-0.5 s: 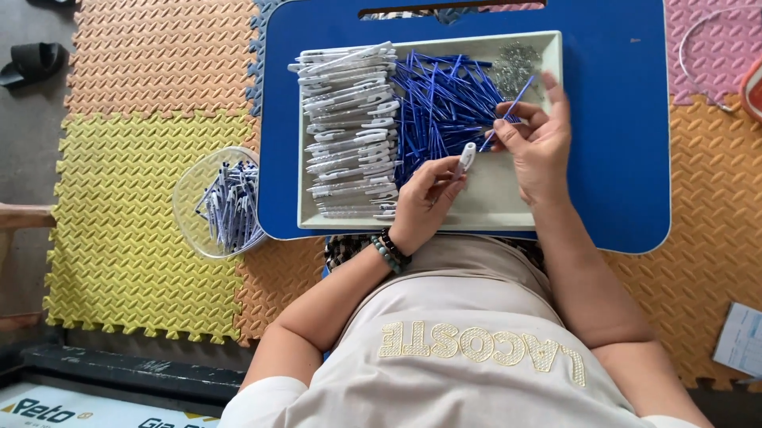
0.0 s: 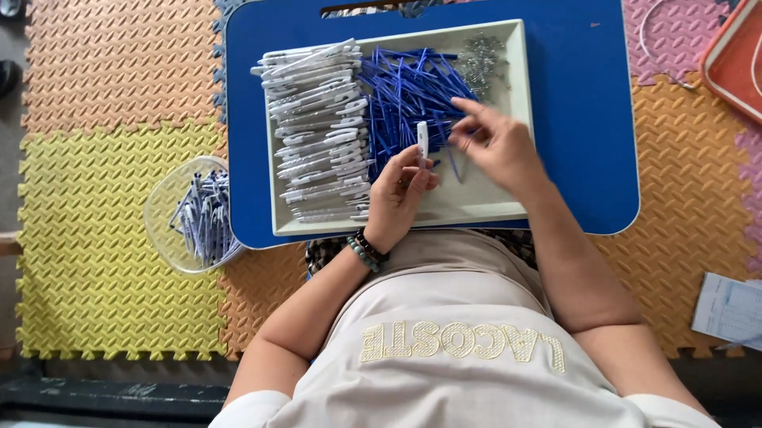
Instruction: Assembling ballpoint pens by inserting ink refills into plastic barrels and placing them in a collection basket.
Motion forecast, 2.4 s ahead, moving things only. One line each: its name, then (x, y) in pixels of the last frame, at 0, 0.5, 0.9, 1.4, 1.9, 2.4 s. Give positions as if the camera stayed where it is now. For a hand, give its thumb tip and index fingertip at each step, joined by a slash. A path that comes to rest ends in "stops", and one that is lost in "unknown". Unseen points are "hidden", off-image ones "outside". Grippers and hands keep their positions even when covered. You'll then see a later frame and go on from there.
blue ink refill: (451, 158) (446, 161) (446, 161) (446, 161) (456, 161) (482, 79)
small metal spring: hidden hidden (451, 113) (437, 126) hidden hidden
left hand: (426, 176)/(421, 149) (426, 179)/(426, 152) (429, 180)/(433, 155) (426, 177)/(432, 151) (424, 178)/(429, 152) (432, 183)/(436, 159)
right hand: (455, 144)/(455, 100) (505, 85)/(510, 87) (457, 109)/(461, 89) (443, 125)/(441, 119) (444, 142)/(442, 116) (479, 82)/(518, 30)

